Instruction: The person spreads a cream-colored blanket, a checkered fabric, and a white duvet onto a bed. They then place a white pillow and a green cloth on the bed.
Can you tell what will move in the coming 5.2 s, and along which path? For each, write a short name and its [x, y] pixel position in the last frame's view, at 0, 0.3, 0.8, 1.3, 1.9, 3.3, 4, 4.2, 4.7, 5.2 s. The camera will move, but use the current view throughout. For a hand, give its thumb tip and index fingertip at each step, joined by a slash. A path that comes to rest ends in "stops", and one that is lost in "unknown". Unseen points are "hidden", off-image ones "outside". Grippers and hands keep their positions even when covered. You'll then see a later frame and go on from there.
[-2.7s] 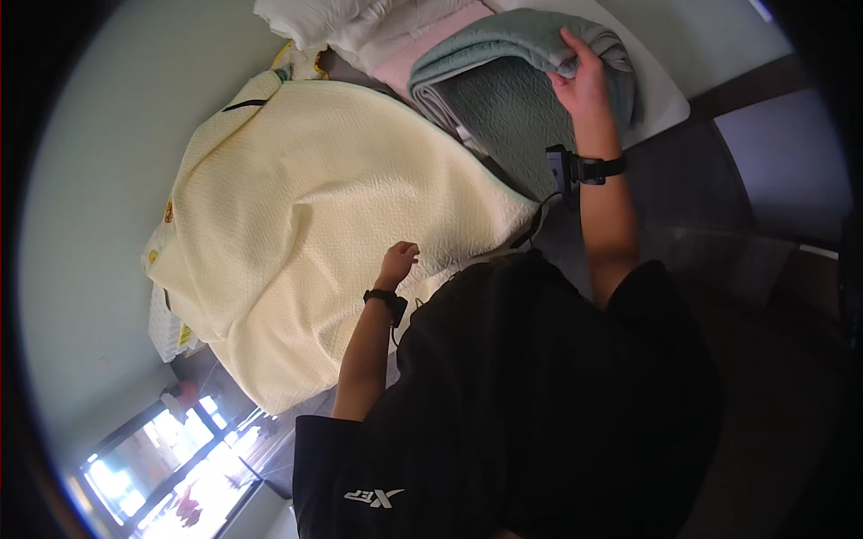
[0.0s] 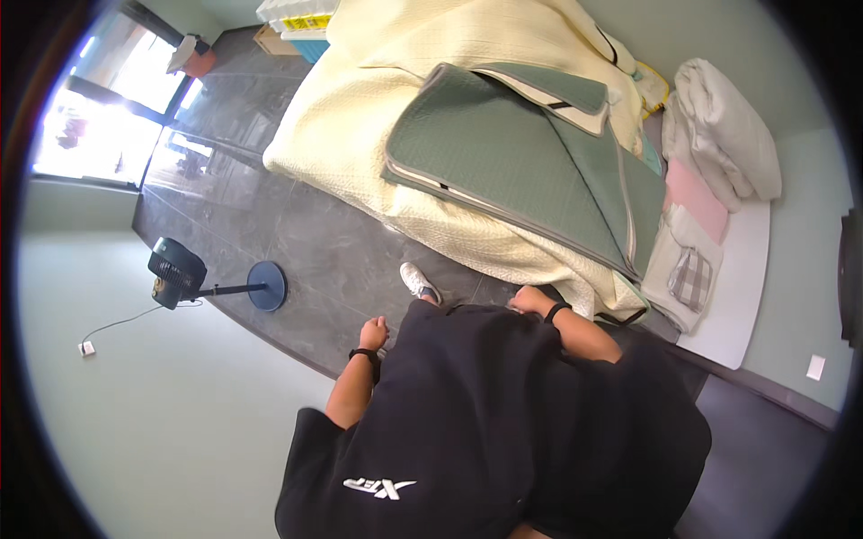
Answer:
green and cream quilted blanket: [529, 159] [529, 159] [523, 171] [524, 171] [522, 173] [500, 187] [471, 45] [486, 41] [469, 123] [469, 128]
left hand: [382, 317]/[384, 325] [356, 327]/[357, 330] [312, 286]/[314, 291] [291, 205]/[290, 211] [399, 168]/[411, 157] [298, 205]/[297, 205] outside [218, 7]/[209, 2] [297, 196]/[291, 195] [369, 103]/[361, 80]
right hand: [512, 304]/[519, 308] [477, 224]/[478, 230] [433, 177]/[432, 169] [428, 173]/[429, 176] [427, 219]/[426, 222] [550, 270]/[554, 272] unknown

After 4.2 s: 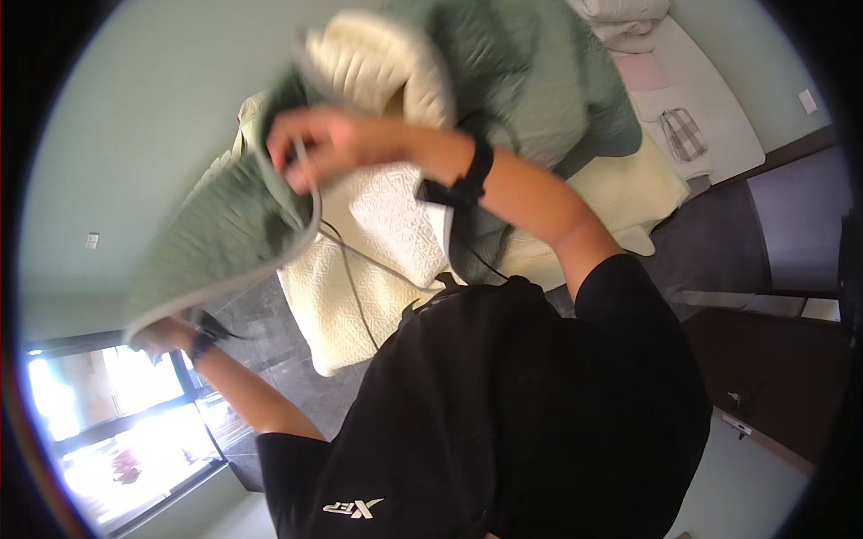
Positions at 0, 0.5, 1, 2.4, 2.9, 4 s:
green and cream quilted blanket: [398, 128] [429, 192] [431, 197] [462, 217] [442, 216] [446, 219]
left hand: [153, 312]/[140, 316] [375, 374]/[368, 376] [366, 267]/[337, 254] [305, 389]/[303, 398] [389, 287]/[378, 285] [403, 238]/[367, 216]
right hand: [297, 187]/[282, 172] [467, 264]/[471, 250] [507, 235]/[543, 231] [706, 238]/[699, 251] [516, 162]/[512, 168] [532, 166]/[522, 135]

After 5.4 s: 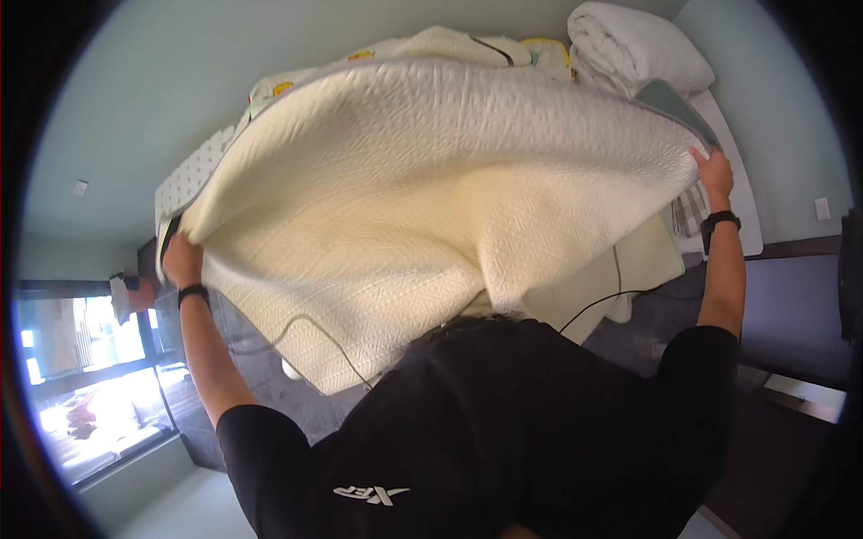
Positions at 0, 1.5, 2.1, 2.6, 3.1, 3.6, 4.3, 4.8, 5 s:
green and cream quilted blanket: [438, 195] [417, 187] [391, 221] [369, 238] [444, 219] [461, 213] [547, 236] [561, 219] [520, 192]
left hand: [187, 241]/[186, 237] [378, 279]/[367, 257] [353, 361]/[345, 366] [262, 349]/[261, 351] [324, 294]/[322, 292] [479, 347]/[486, 337] [576, 407]/[564, 399] [607, 377]/[597, 359] [621, 340]/[607, 333]
right hand: [692, 146]/[708, 145] [458, 268]/[461, 270] [479, 247]/[481, 250] [463, 317]/[468, 315] [481, 317]/[475, 324] [522, 399]/[516, 406] [597, 323]/[594, 320] [646, 318]/[641, 308] [628, 321]/[627, 320]

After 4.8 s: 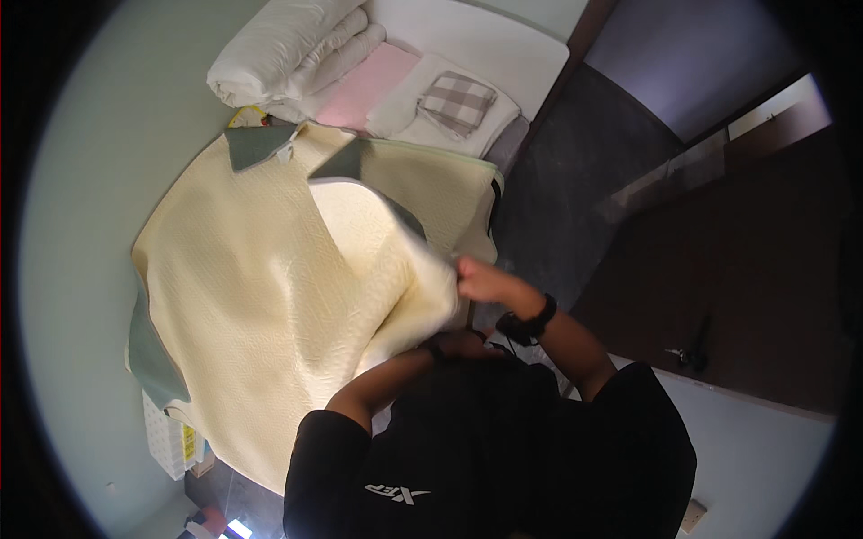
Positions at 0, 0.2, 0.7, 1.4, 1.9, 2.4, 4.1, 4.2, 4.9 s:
green and cream quilted blanket: [290, 296] [294, 276] [272, 281] [314, 288] [297, 292] stops
gray and white checkered fabric: [456, 104] [456, 104] [456, 104] [455, 87] [458, 80] [559, 37] [292, 403] [287, 403] [276, 406]
left hand: [497, 352]/[484, 335] [469, 314]/[458, 315] [391, 226]/[398, 221] [451, 178]/[437, 168] [487, 259]/[482, 267] [532, 212]/[491, 201] [242, 446]/[261, 444] [240, 451]/[259, 451] [260, 434]/[265, 450]
right hand: [450, 290]/[434, 287] [492, 266]/[494, 262] [440, 262]/[443, 261] [472, 124]/[465, 110] [472, 75]/[473, 74] [570, 16]/[542, 8] [270, 313]/[270, 315] [265, 305]/[262, 308] [298, 323]/[307, 311]

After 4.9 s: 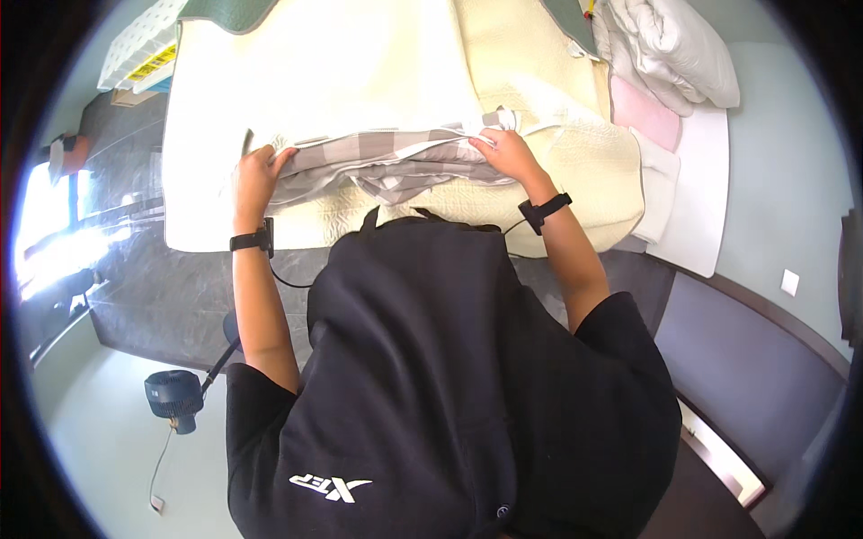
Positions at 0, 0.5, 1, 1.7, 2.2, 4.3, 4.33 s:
gray and white checkered fabric: [384, 162] [374, 138] [439, 132] [465, 133] [463, 123] [441, 103] [439, 102]
left hand: [291, 147]/[268, 164] [432, 134]/[428, 118] [254, 80]/[260, 98] [377, 58]/[370, 73] [352, 53]/[350, 63] [158, 57]/[138, 63] [153, 65]/[129, 70]
right hand: [474, 140]/[484, 143] [455, 119]/[466, 136] [624, 117]/[611, 114] [450, 131]/[450, 108] [479, 135]/[475, 122] [705, 243]/[697, 238] [700, 240]/[692, 236]

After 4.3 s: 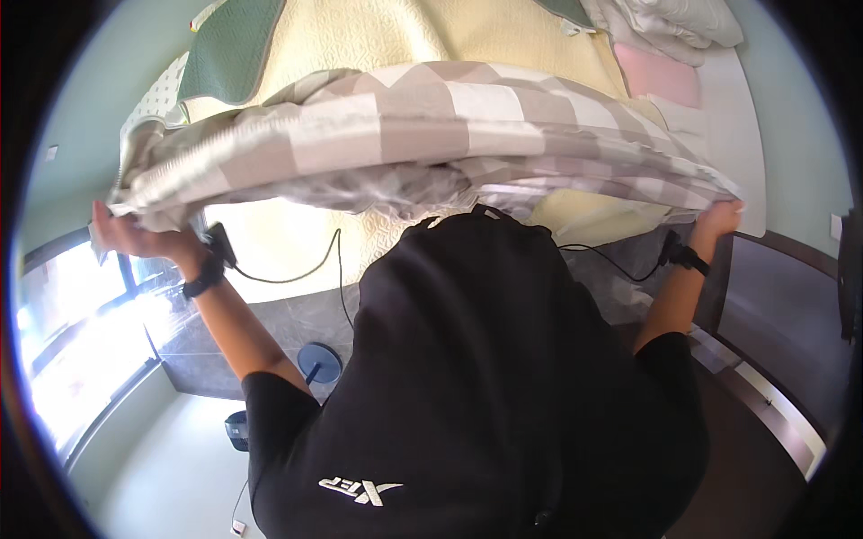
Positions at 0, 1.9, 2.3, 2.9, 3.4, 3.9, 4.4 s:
gray and white checkered fabric: [418, 141] [388, 131] hidden [420, 56] [371, 116] [380, 115] [387, 122]
left hand: [161, 176]/[141, 184] [184, 124]/[171, 115] unknown
right hand: [737, 201]/[729, 198] [606, 34]/[617, 30] unknown

